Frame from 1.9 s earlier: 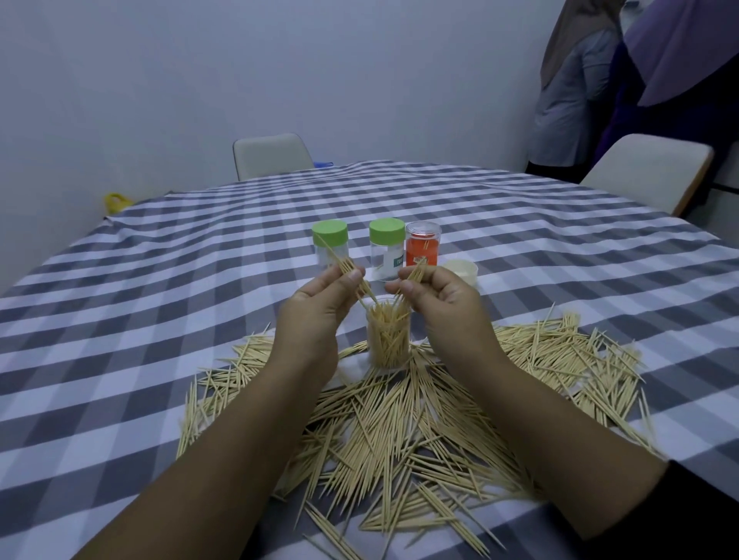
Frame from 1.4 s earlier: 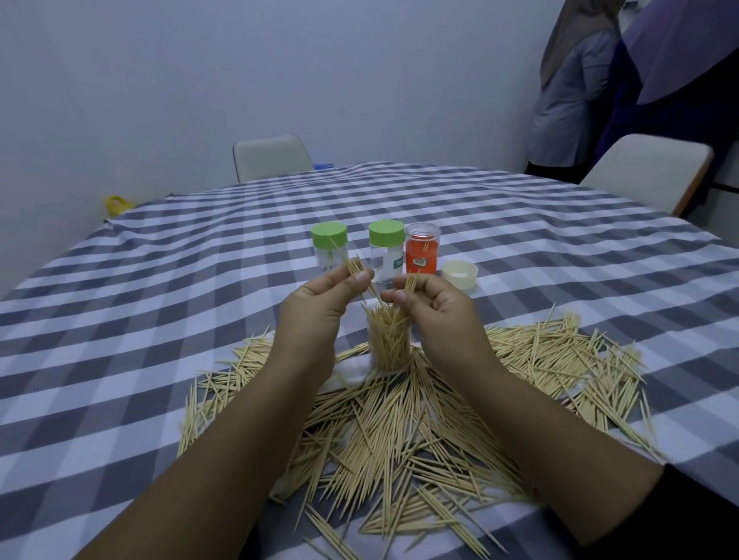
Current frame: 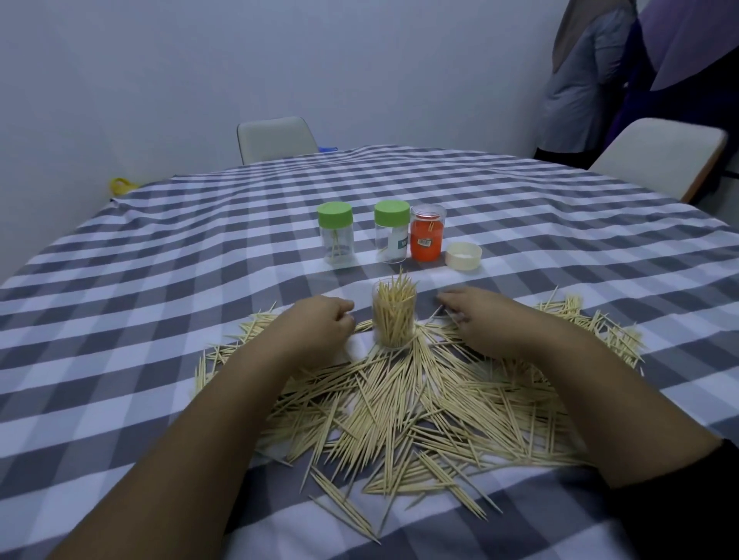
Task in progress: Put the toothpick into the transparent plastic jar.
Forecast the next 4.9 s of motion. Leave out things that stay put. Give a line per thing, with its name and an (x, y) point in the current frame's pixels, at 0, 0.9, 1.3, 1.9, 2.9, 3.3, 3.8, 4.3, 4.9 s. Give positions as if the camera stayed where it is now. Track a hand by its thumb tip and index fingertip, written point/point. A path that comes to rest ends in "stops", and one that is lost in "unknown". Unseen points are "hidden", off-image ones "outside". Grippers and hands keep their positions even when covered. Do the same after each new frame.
small bunch of toothpicks: hidden hidden hidden hidden (327, 276) (328, 248) (350, 246) (353, 262) (371, 258)
small bunch of toothpicks: hidden hidden hidden hidden (440, 271) (455, 248) (428, 251) (400, 285) hidden
left hand: (350, 311)/(355, 317) (357, 350)/(350, 344) (336, 332)/(347, 325) (323, 329)/(328, 337) (336, 270)/(335, 259) (330, 239)/(325, 220) (356, 244)/(357, 228) (357, 248)/(360, 233) (369, 240)/(376, 229)
right hand: (460, 318)/(433, 290) (435, 327)/(428, 317) (437, 330)/(436, 318) (435, 329)/(446, 309) (443, 277)/(430, 276) (455, 236)/(444, 236) (426, 245)/(415, 239) (405, 254)/(391, 247) (412, 246)/(391, 247)

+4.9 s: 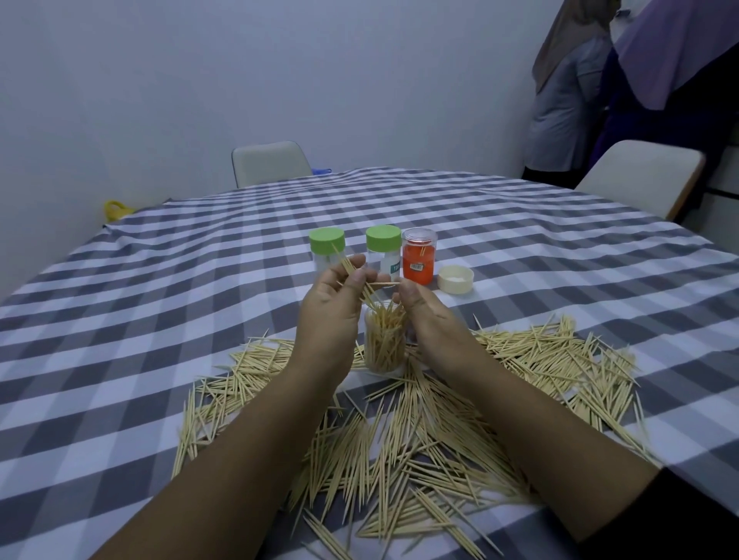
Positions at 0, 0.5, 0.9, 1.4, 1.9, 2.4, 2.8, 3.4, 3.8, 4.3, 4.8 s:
small bunch of toothpicks: (363, 286) (379, 302) hidden hidden hidden hidden hidden hidden hidden hidden hidden
left hand: (361, 269)/(367, 257) (373, 284)/(390, 276) (375, 284)/(392, 276) (373, 279)/(396, 281) (373, 348)/(369, 292) (389, 342)/(383, 306) (392, 353)/(392, 312) (404, 360)/(392, 315) (405, 357)/(391, 312) stops
right hand: (404, 275)/(383, 274) (369, 348)/(377, 284) (374, 344)/(386, 278) (373, 345)/(390, 278) (374, 329)/(384, 259) (373, 318)/(366, 285) (374, 317)/(368, 278) (488, 351)/(465, 324) (494, 354)/(492, 348) (482, 355)/(471, 341) (447, 307)/(437, 306)

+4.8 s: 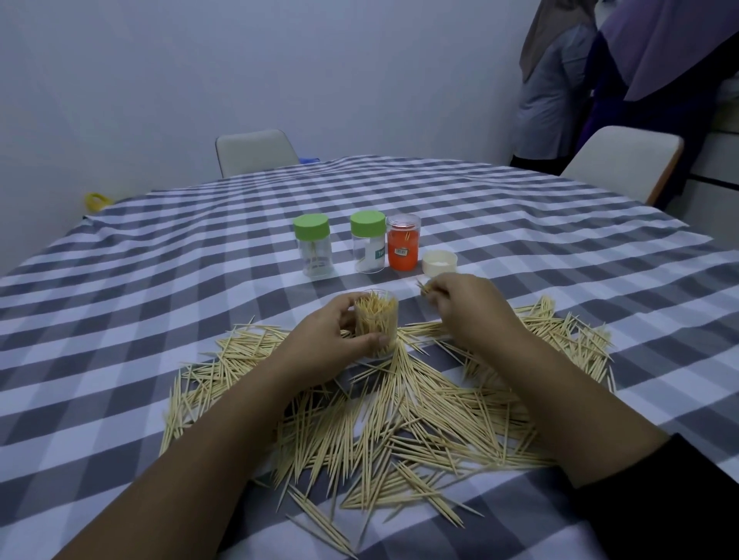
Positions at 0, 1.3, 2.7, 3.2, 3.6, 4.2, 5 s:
small bunch of toothpicks: (424, 288) (378, 299) hidden hidden hidden hidden hidden
small bunch of toothpicks: hidden hidden hidden hidden (420, 303) (426, 249) (387, 274)
right hand: (430, 290)/(420, 289) (378, 272)/(365, 249) (442, 340)/(424, 323) (429, 352)/(430, 326) (441, 322)/(429, 307) (424, 245)/(412, 244) (379, 279)/(372, 278)

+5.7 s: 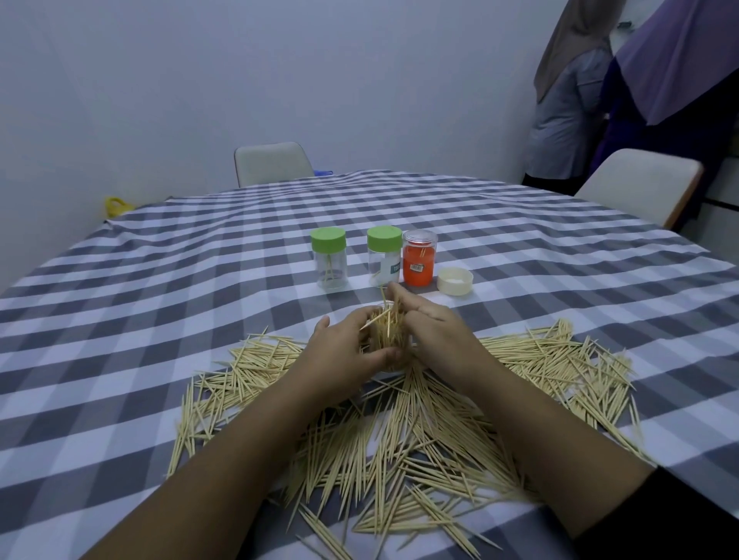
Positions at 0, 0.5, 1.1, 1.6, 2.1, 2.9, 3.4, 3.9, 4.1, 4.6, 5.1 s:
small bunch of toothpicks: hidden hidden hidden hidden hidden hidden hidden hidden hidden (360, 342) (329, 278)
small bunch of toothpicks: hidden hidden hidden hidden hidden hidden hidden hidden hidden (426, 330) (438, 271)
left hand: (400, 345)/(384, 299) (388, 345)/(388, 307) (402, 343)/(384, 298) (412, 350)/(394, 302) (406, 348)/(395, 306) (377, 354)/(386, 331) (358, 345)/(378, 330) (346, 355)/(356, 342) (336, 346)/(348, 335) (332, 342)/(348, 323) (336, 273)/(322, 253)
right hand: (401, 312)/(385, 274) (365, 323)/(367, 276) (396, 287)/(383, 290) (404, 286)/(406, 248) (383, 303)/(374, 279) (414, 350)/(406, 288) (427, 361)/(426, 349) (437, 346)/(428, 337) (438, 346)/(429, 338) (449, 345)/(442, 332) (431, 272)/(417, 273)

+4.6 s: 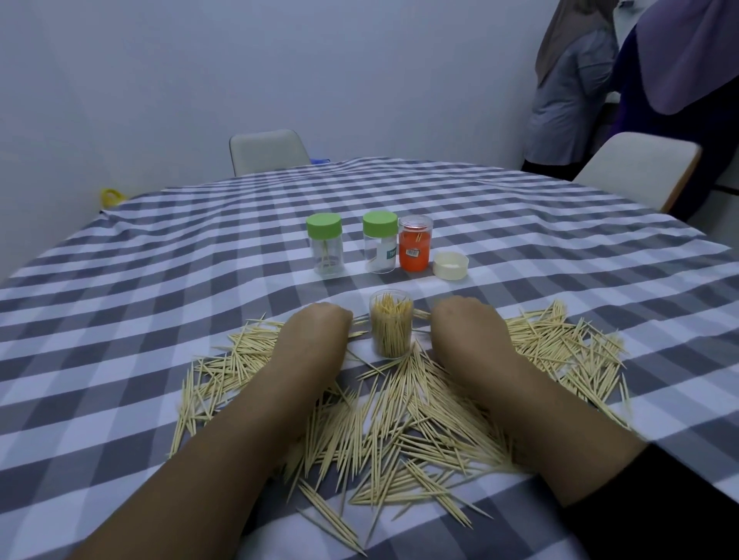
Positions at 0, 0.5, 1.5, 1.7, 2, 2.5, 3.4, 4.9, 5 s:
small bunch of toothpicks: (357, 327) (324, 263) (372, 277) (376, 279) (377, 287) hidden hidden hidden hidden
small bunch of toothpicks: (421, 314) (432, 255) (410, 275) (399, 288) hidden hidden hidden hidden hidden
left hand: (329, 326)/(344, 308) (331, 258)/(317, 238) (379, 280)/(372, 266) (382, 289)/(384, 277) (375, 278)/(377, 266) (370, 296)/(375, 265) (410, 341)/(396, 304) (407, 344)/(392, 300) (406, 344)/(391, 299)
right hand: (443, 328)/(437, 315) (425, 255)/(411, 257) (396, 276)/(389, 271) (399, 277)/(387, 261) (400, 273)/(393, 246) (396, 276)/(398, 244) (392, 289)/(379, 267) (393, 288)/(374, 273) (391, 288)/(378, 275)

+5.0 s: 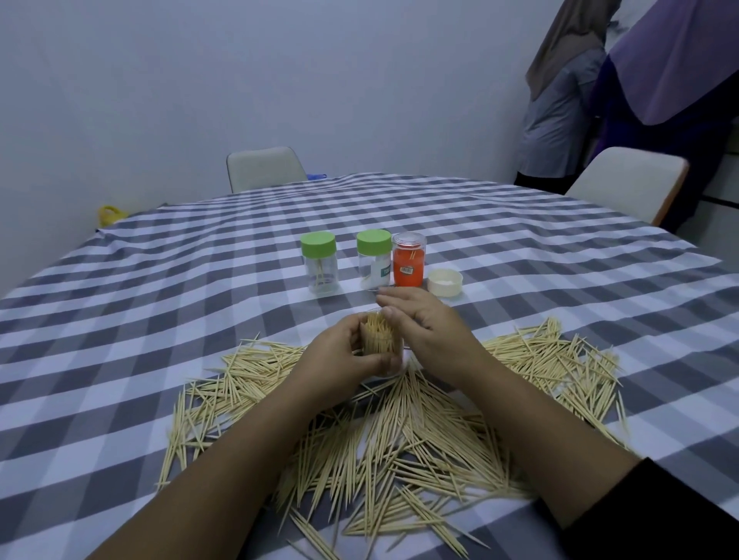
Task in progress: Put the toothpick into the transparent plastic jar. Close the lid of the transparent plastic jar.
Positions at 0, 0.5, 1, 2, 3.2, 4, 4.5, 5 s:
transparent plastic jar: (381, 345) (381, 346) (384, 341) (378, 341) (382, 342) (385, 339) (453, 265) (454, 260)
white jar lid: (445, 283) (445, 283) (443, 282) (390, 314) (383, 312) (385, 311) (455, 238) (455, 237)
left hand: (401, 364)/(385, 318) (402, 363)/(386, 321) (405, 353)/(379, 307) (403, 347)/(384, 318) (401, 347)/(384, 332) (400, 343)/(382, 322) (431, 245)/(416, 206) (432, 258)/(432, 215)
right hand: (385, 308)/(372, 294) (395, 301)/(368, 305) (436, 278)/(448, 262) (376, 336)/(379, 274) (365, 323)/(381, 249) (369, 336)/(379, 267) (439, 247)/(461, 212) (442, 262)/(473, 210)

